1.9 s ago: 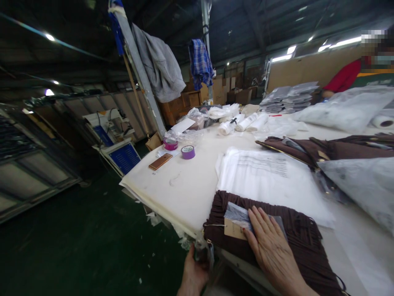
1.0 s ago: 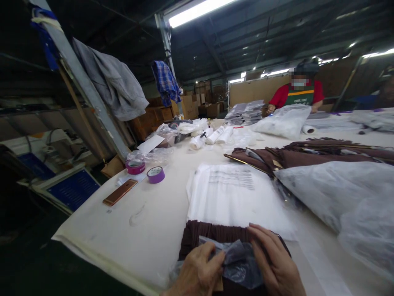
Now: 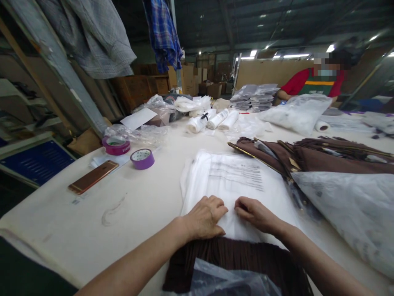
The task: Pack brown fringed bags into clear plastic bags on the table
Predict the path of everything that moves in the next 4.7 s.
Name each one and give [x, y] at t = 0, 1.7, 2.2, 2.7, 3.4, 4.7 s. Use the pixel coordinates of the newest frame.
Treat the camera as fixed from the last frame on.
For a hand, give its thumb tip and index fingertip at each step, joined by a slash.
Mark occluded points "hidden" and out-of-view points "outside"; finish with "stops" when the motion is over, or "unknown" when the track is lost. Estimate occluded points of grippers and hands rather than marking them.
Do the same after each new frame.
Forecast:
left hand: [223, 232]/[228, 218] [220, 217]/[219, 217] [220, 217]/[219, 216] [220, 216]/[219, 217] [226, 212]/[222, 217] [175, 198]/[175, 200]

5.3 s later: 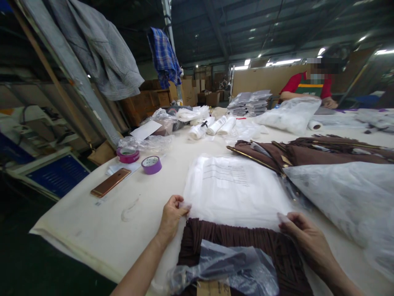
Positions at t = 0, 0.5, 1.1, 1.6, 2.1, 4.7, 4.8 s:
brown fringed bag: [237, 265] [237, 265] [236, 272] [238, 275] [239, 277] [246, 284] [246, 275]
clear plastic bag with printed text: [233, 192] [232, 192] [235, 193] [236, 198] [237, 203] [238, 217] [240, 215]
left hand: [190, 204]/[182, 202] [188, 214]/[185, 215] [189, 216]/[184, 214] [189, 222]/[189, 223] [182, 229]/[182, 228] outside/[177, 260] outside/[175, 250]
right hand: [281, 217]/[287, 224] [290, 225]/[292, 234] [293, 229]/[299, 237] [301, 243]/[297, 246] [307, 258]/[306, 262] outside/[315, 289] outside/[312, 286]

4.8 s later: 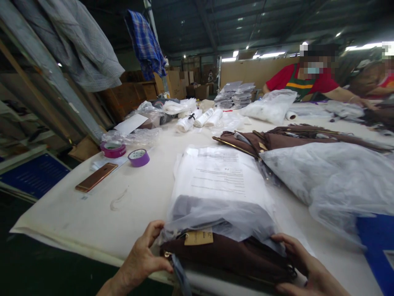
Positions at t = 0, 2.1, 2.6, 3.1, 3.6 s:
brown fringed bag: [225, 240] [226, 226] [227, 227] [227, 227] [223, 218]
left hand: [172, 268]/[163, 227] [178, 227]/[170, 222] [185, 225]/[175, 226] [184, 221]/[177, 229] [181, 224]/[175, 235]

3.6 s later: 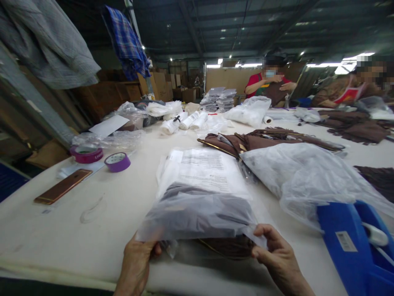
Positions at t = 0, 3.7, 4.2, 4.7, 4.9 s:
brown fringed bag: [204, 219] hidden hidden [188, 189] [184, 189]
clear plastic bag with printed text: [201, 197] [192, 188] [188, 190] [185, 195] [189, 198]
left hand: [161, 229]/[156, 242] [143, 182]/[151, 185] [143, 188]/[151, 190] [138, 199]/[145, 197] [149, 222]/[155, 216]

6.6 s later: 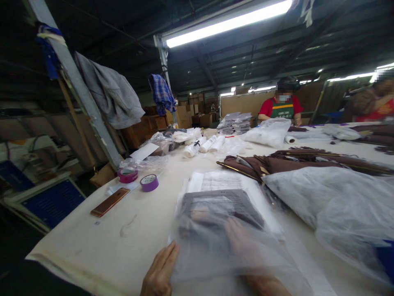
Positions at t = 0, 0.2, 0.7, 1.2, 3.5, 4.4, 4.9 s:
brown fringed bag: [219, 215] [217, 214] [215, 215] [215, 215] [215, 215] [216, 213] [222, 243]
clear plastic bag with printed text: [222, 235] [219, 235] [219, 235] [221, 241] [222, 244] [218, 230] [223, 256]
left hand: [158, 278]/[176, 247] [162, 277]/[174, 254] [158, 273]/[173, 250] [162, 279]/[183, 260] [210, 261]/[216, 247] [173, 245]/[176, 247] [159, 255]/[166, 248]

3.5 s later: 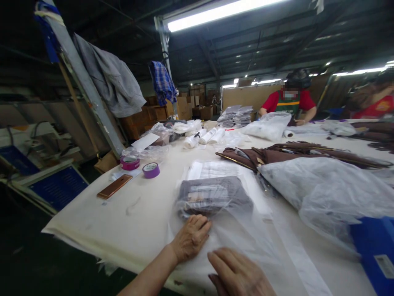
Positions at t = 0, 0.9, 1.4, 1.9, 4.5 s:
brown fringed bag: [214, 197] [214, 196] [218, 222] stops
clear plastic bag with printed text: [219, 222] [215, 210] [219, 233] [217, 233] [217, 229]
left hand: [207, 235]/[213, 225] [175, 222]/[178, 225] [163, 230]/[168, 226] [173, 216]/[167, 223] [213, 221]/[217, 206]
right hand: [214, 265]/[204, 252] [259, 220]/[254, 225] unknown

